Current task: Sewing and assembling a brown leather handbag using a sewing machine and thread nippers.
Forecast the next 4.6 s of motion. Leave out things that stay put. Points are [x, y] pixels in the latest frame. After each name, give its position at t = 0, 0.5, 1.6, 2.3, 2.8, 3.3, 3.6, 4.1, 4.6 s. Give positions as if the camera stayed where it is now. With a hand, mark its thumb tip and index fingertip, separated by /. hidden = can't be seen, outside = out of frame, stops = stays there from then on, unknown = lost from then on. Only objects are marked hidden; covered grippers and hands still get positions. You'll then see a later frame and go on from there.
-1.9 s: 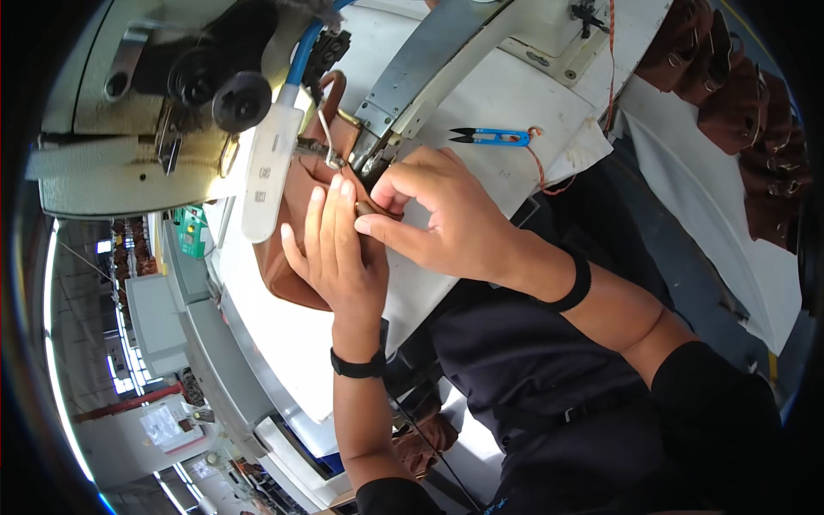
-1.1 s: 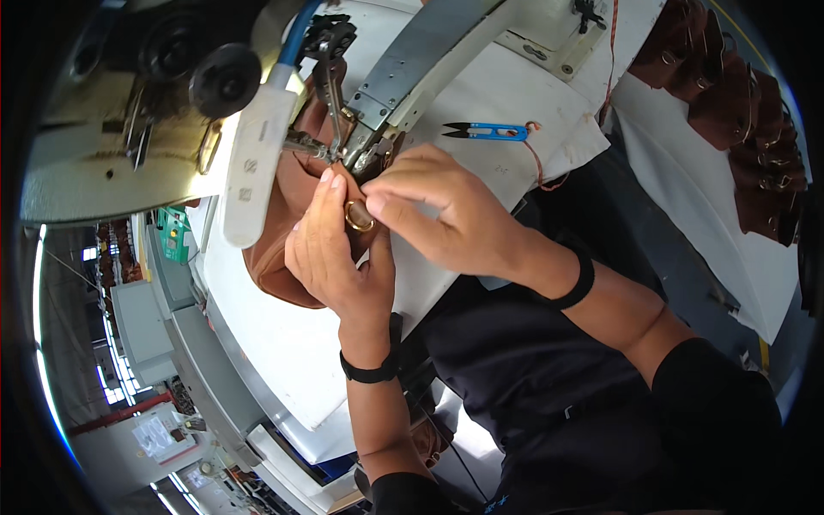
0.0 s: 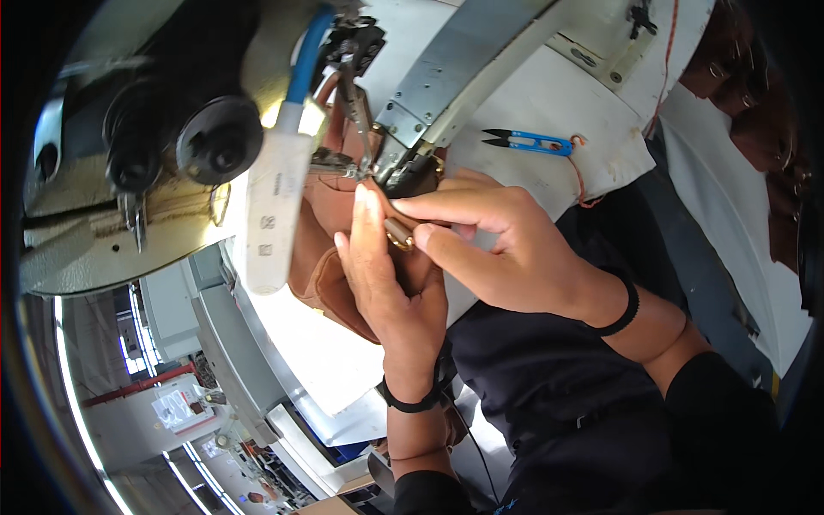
brown leather handbag: [337, 238] [350, 236] [337, 231] [342, 234] [335, 227] [337, 220] [332, 228] [331, 220] [345, 205]
left hand: [425, 242]/[372, 194] [434, 243]/[373, 188] [388, 223]/[348, 198] [400, 210]/[364, 195] [393, 197]/[355, 183] [388, 195]/[358, 182] [383, 196]/[360, 190] [384, 204]/[368, 205] [379, 201]/[374, 204]
right hand: [429, 236]/[405, 225] [428, 218]/[403, 194] [424, 217]/[418, 200] [424, 207]/[420, 204] [408, 194]/[405, 197] [409, 188]/[408, 200] [408, 188]/[407, 195] [405, 193]/[400, 199] [408, 185]/[403, 201]

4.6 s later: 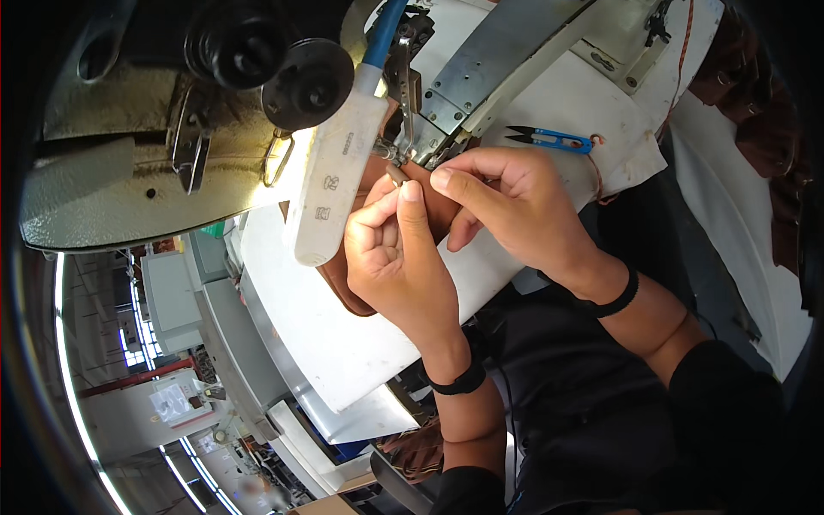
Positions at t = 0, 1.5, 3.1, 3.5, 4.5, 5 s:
brown leather handbag: [373, 193] [369, 216] [392, 204] [371, 202] [385, 189] [370, 203]
left hand: [408, 191]/[401, 194] [413, 227]/[408, 194] [415, 202]/[382, 176] [452, 222]/[417, 187] [431, 217]/[415, 182] [421, 221]/[408, 173]
right hand: [439, 175]/[431, 192] [456, 206]/[444, 187] [433, 185]/[446, 205] [441, 178]/[452, 199] [447, 161]/[450, 204] [441, 148]/[473, 189]

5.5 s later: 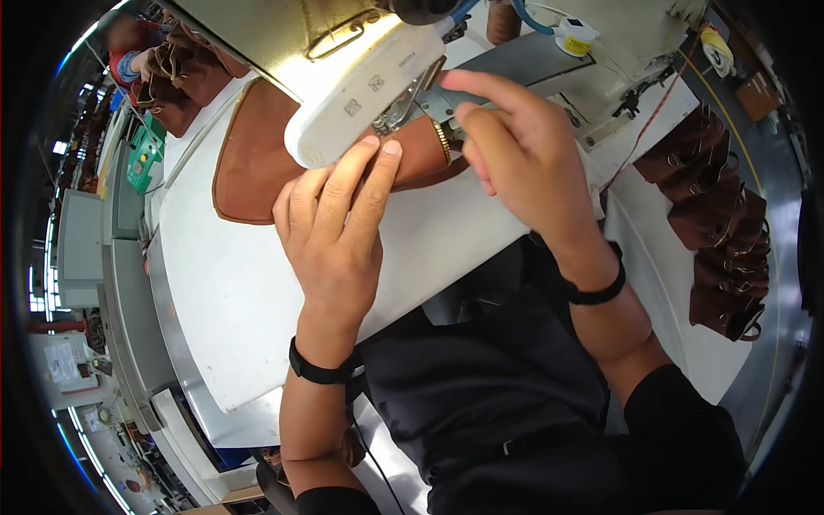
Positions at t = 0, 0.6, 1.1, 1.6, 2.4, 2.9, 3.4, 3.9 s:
brown leather handbag: [328, 161] [325, 160] [321, 165] [316, 170] [332, 176] [306, 171] [304, 171] [388, 132]
left hand: [370, 183]/[390, 147] [369, 190]/[391, 153] [371, 184]/[397, 149] [374, 189]/[394, 155] [378, 216]/[389, 163] [372, 194]/[382, 155] [396, 221]/[391, 164] [417, 176]/[367, 132]
right hand: [468, 109]/[454, 104] [436, 90]/[478, 125] [418, 113]/[418, 99] [409, 129]/[418, 123] [407, 126]/[414, 118] [411, 121]/[417, 111] [420, 118]/[424, 109] [426, 100]/[430, 76]

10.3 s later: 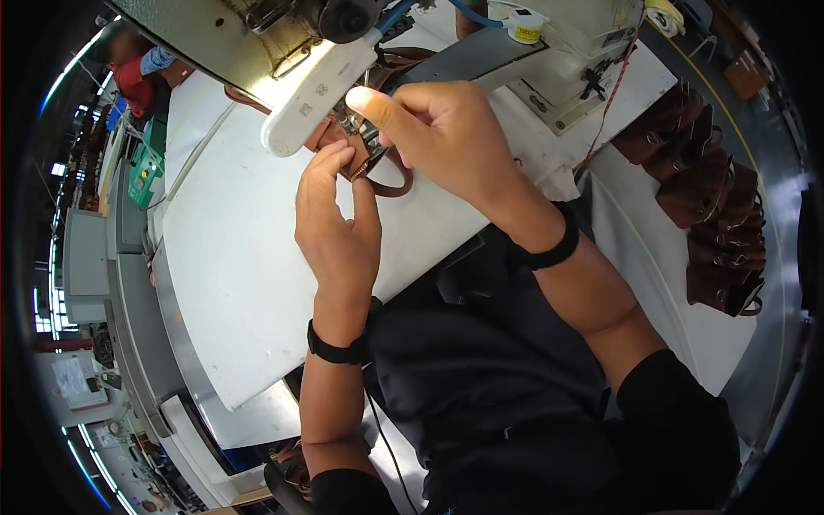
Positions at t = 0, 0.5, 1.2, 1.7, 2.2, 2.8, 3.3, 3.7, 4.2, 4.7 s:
brown leather handbag: [345, 129] [352, 120] [359, 130] [363, 116] [360, 110] [353, 102] [353, 105] [341, 94] [336, 97] [339, 87]
left hand: [359, 175]/[349, 150] [354, 177]/[350, 156] [360, 167]/[352, 144] [352, 165]/[350, 145] [348, 156]/[348, 139] [342, 156]/[345, 144] [345, 155]/[345, 143] [335, 152]/[330, 140] [333, 152]/[329, 140] [328, 143]/[324, 140]
right hand: [360, 106]/[402, 145] [365, 168]/[362, 170] [371, 142]/[363, 164] [370, 142]/[361, 165] [386, 195]/[385, 207] [402, 218]/[406, 218] stops

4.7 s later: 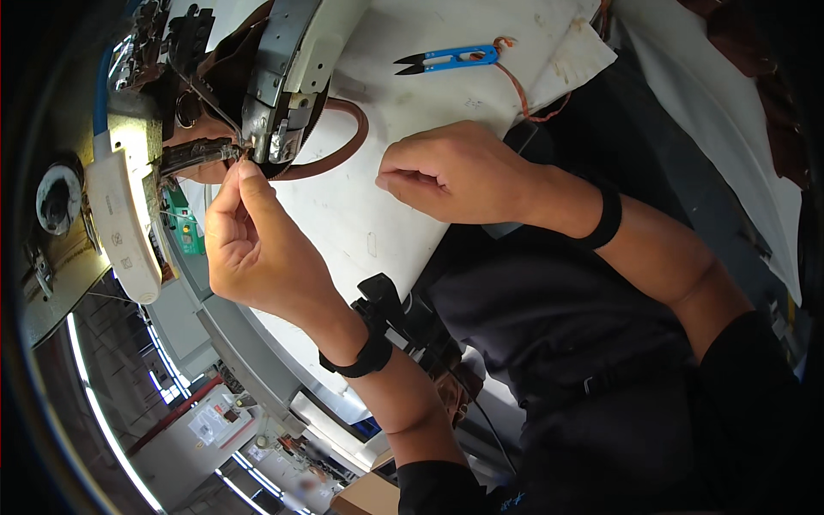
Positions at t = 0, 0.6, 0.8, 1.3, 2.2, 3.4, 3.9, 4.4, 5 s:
brown leather handbag: [216, 109] [215, 105] [215, 115] [209, 144] [229, 89] [236, 91] [214, 100] stops
left hand: [244, 170]/[246, 164] [241, 179]/[245, 178] [239, 172]/[246, 169] [281, 163]/[251, 147] [291, 190]/[255, 191] [292, 163]/[252, 169] [254, 200]/[231, 190] [251, 211]/[233, 204] [245, 189]/[243, 190]
right hand: [393, 185]/[399, 180] [394, 195]/[402, 190] [392, 189]/[398, 184] [388, 172]/[397, 165] [401, 214]/[408, 205] [275, 137]/[242, 123] [415, 137]/[411, 140] [433, 154]/[443, 152] [431, 152]/[437, 151]

